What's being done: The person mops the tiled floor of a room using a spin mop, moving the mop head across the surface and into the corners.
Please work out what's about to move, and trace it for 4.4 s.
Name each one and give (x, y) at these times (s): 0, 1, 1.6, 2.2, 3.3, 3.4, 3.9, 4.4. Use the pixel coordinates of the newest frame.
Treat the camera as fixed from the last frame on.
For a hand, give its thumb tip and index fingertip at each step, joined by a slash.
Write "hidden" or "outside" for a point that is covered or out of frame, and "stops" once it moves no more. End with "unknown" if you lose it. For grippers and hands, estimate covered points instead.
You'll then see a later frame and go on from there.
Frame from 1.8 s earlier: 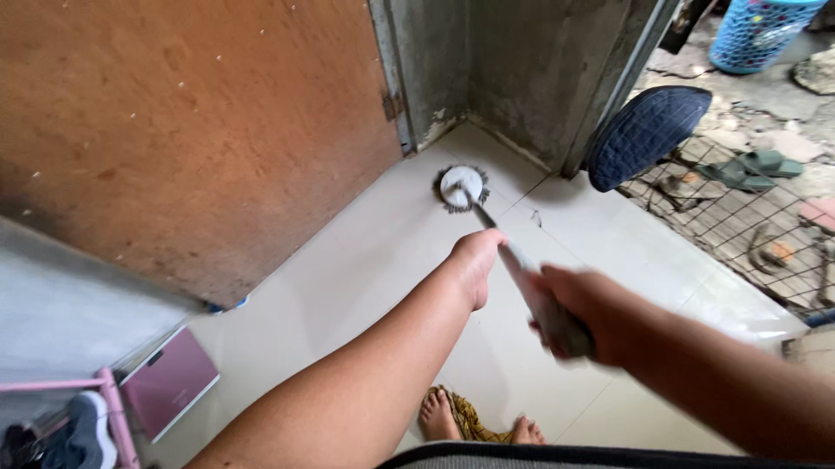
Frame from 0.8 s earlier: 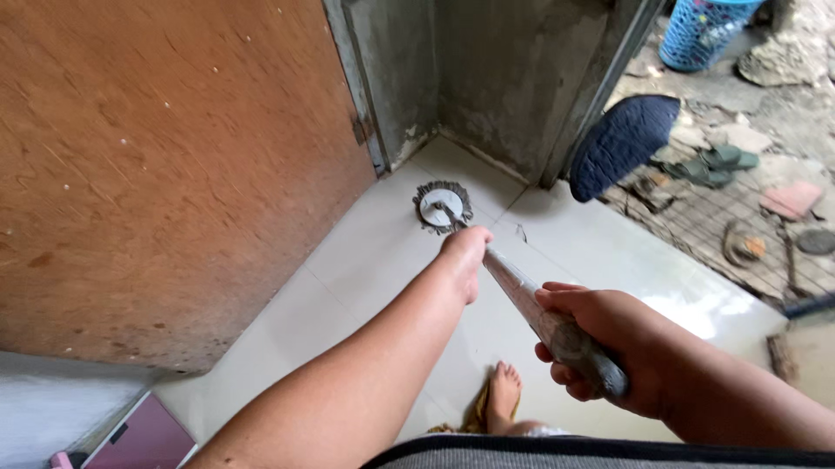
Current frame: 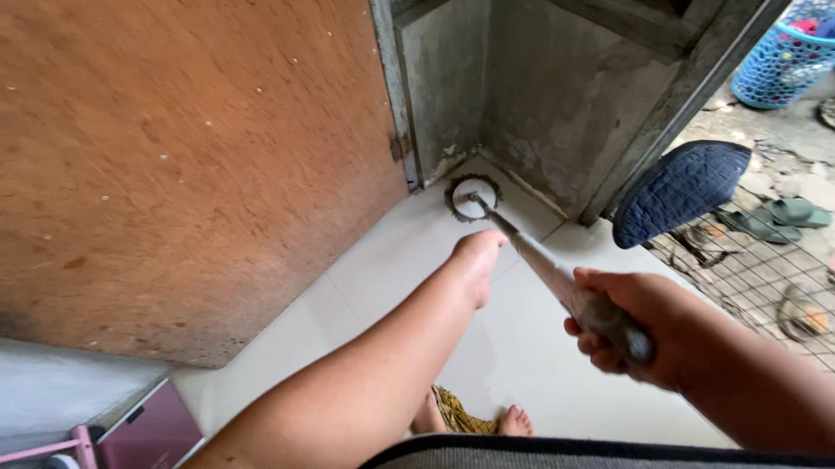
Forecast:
spin mop with grey handle: (511, 234) (481, 200) (456, 226) (440, 245) (407, 275) (405, 278) (414, 341) (342, 334)
left hand: (508, 240)/(494, 245) (521, 216)/(521, 230) (520, 221)/(511, 232) (503, 232)/(502, 245) (470, 250)/(465, 258) (464, 255)/(457, 265) (415, 295)/(416, 303) (402, 325)/(404, 326)
right hand: (582, 270)/(572, 304) (515, 236)/(499, 258) (560, 313)/(553, 310) (559, 313)/(552, 315) (549, 300)/(535, 307) (517, 302)/(506, 314) (419, 362)/(424, 393) (390, 390)/(390, 418)

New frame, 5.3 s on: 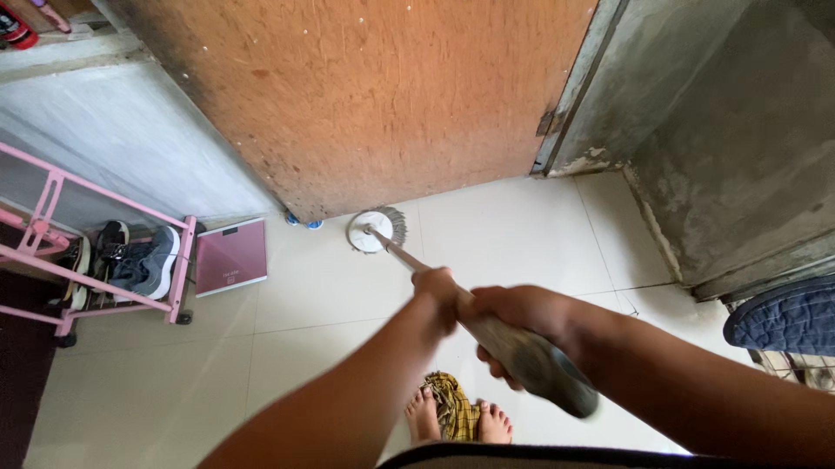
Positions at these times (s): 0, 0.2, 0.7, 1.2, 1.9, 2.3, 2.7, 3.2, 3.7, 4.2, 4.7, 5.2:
spin mop with grey handle: (416, 266) (416, 255) (515, 237) (407, 261) (473, 239) (461, 243) (433, 253) (425, 283) (402, 320) (388, 405) (381, 448) outside
left hand: (459, 276)/(460, 285) (465, 264)/(467, 274) (535, 251)/(537, 266) (444, 274)/(449, 286) (501, 256)/(502, 268) (488, 262)/(490, 274) (470, 273)/(473, 285) (467, 301)/(467, 312) (430, 325)/(428, 331) (418, 414)/(408, 410) (418, 434)/(413, 430) (391, 456)/(391, 457)
right hand: (467, 308)/(463, 325) (478, 286)/(475, 320) (536, 277)/(524, 311) (450, 303)/(445, 303) (501, 284)/(480, 310) (472, 291)/(461, 329) (461, 300)/(432, 327) (462, 346)/(433, 377) (414, 397)/(391, 426) outside outside outside

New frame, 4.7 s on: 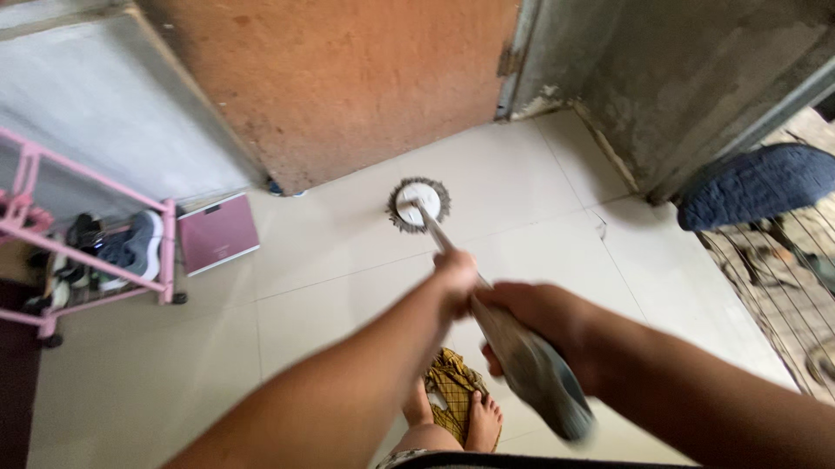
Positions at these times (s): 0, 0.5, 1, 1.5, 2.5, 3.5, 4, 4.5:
spin mop with grey handle: (445, 246) (422, 276) (408, 292) (422, 309) outside outside outside outside
left hand: (465, 256)/(457, 267) (445, 280)/(442, 293) (443, 293)/(439, 303) (449, 302)/(465, 320) outside/(427, 464) outside outside outside
right hand: (480, 287)/(472, 324) (456, 330)/(446, 360) (446, 341)/(438, 382) (447, 341)/(442, 381) outside outside outside outside

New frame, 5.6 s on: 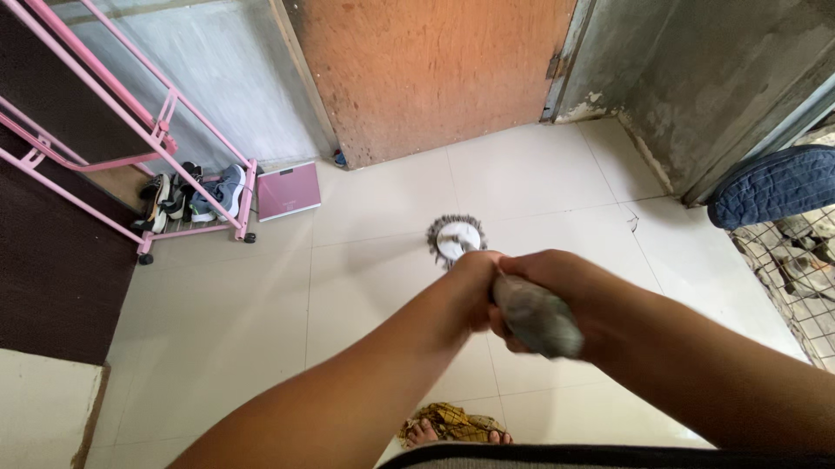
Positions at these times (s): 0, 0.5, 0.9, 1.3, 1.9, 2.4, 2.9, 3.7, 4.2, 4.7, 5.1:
spin mop with grey handle: (470, 250) (479, 300) (455, 313) (452, 390) (504, 394) (523, 387) (512, 358) (419, 341) (401, 376) (379, 361) (355, 316)
left hand: (512, 261)/(529, 279) (513, 309)/(529, 330) (481, 316)/(490, 332) (505, 386)/(506, 396) (550, 395)/(548, 402) (550, 387)/(552, 395) (543, 354)/(532, 366) (452, 337)/(462, 349) (436, 380)/(418, 379) (413, 358)/(396, 362) (393, 304)/(377, 313)
right hand: (507, 261)/(492, 290) (523, 329)/(505, 382) (477, 348)/(458, 385) (490, 443)/outside (571, 460)/outside (578, 447)/outside (556, 404)/(544, 461) (438, 386)/(428, 429) (421, 422)/(402, 439) (399, 379)/(394, 404) (386, 325)/(386, 363)

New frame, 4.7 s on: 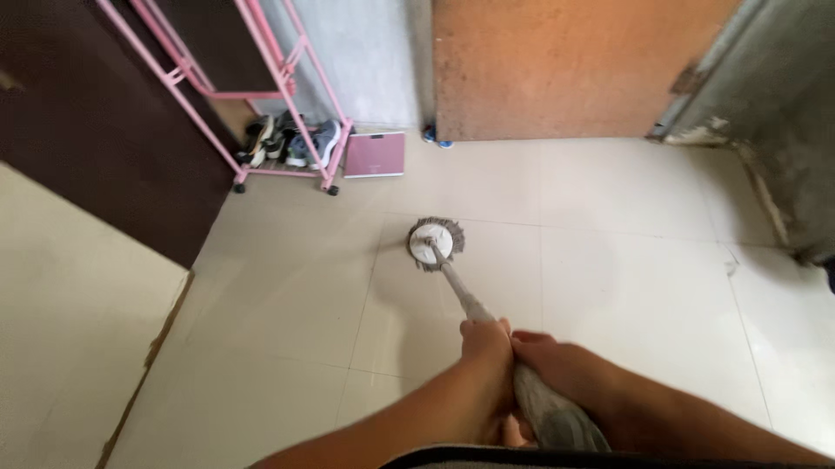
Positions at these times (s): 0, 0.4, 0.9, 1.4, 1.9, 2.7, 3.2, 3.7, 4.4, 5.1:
spin mop with grey handle: (474, 309) (457, 263) (448, 226) (419, 239) (377, 194) (431, 213) (485, 188) (556, 189) (524, 193) (518, 249)
left hand: (502, 317)/(477, 320) (489, 264)/(465, 272) (474, 231)/(455, 245) (442, 243)/(425, 260) (411, 202)/(399, 218) (463, 231)/(449, 247) (509, 212)/(488, 226) (561, 219)/(548, 230) (536, 231)/(538, 251) (529, 290)/(526, 311)
right hand: (508, 321)/(490, 346) (501, 271)/(491, 307) (483, 232)/(479, 272) (442, 243)/(436, 254) (397, 193)/(394, 222) (442, 207)/(437, 224) (511, 203)/(493, 222) (583, 200)/(561, 218) (527, 207)/(494, 216) (517, 277)/(479, 281)

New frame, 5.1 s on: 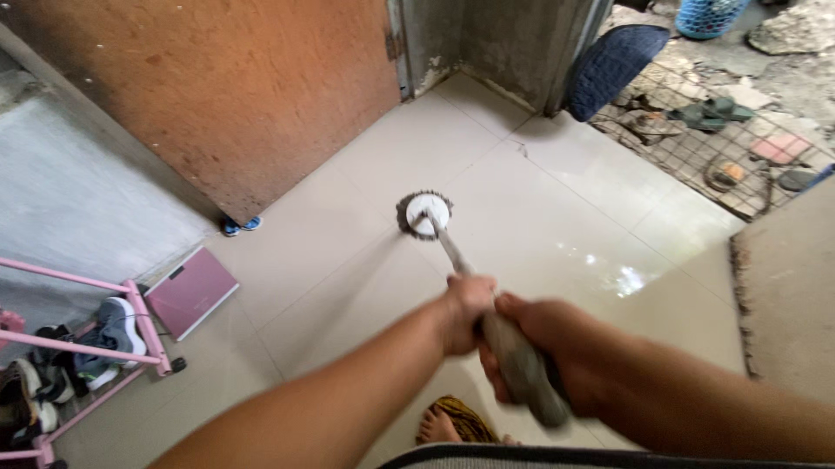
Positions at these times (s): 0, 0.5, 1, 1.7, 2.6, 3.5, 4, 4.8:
spin mop with grey handle: (461, 266) (515, 270) (507, 299) (467, 341) (502, 405) (526, 459) outside outside
left hand: (492, 283)/(501, 298) (530, 277)/(553, 295) (519, 314)/(526, 336) (496, 364)/(510, 386) (539, 437)/(557, 462) outside outside outside
right hand: (503, 298)/(483, 336) (552, 302)/(536, 335) (527, 336)/(506, 372) (469, 385)/(433, 403) outside outside outside outside

